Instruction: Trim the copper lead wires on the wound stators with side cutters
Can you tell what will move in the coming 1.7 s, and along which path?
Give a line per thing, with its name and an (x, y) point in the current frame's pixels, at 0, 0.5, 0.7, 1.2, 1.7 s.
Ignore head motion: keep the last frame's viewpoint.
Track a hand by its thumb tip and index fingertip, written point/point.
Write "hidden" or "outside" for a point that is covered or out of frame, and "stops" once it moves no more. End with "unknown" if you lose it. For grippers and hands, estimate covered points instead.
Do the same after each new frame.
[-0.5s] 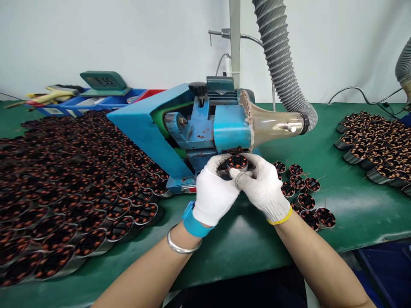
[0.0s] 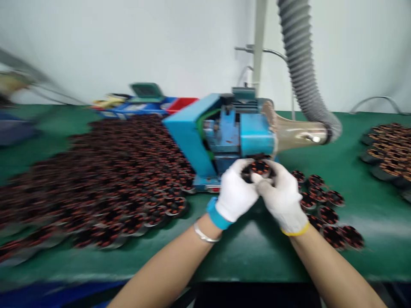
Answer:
round copper-wound stator: (259, 169) (261, 188) (257, 192) (254, 184) (257, 168)
left hand: (269, 182)/(258, 163) (266, 202)/(261, 180) (259, 198)/(254, 182) (268, 192)/(247, 174) (268, 175)/(253, 165)
right hand: (256, 176)/(262, 162) (259, 194)/(265, 175) (268, 182)/(261, 183) (246, 201)/(253, 173) (248, 175)/(253, 166)

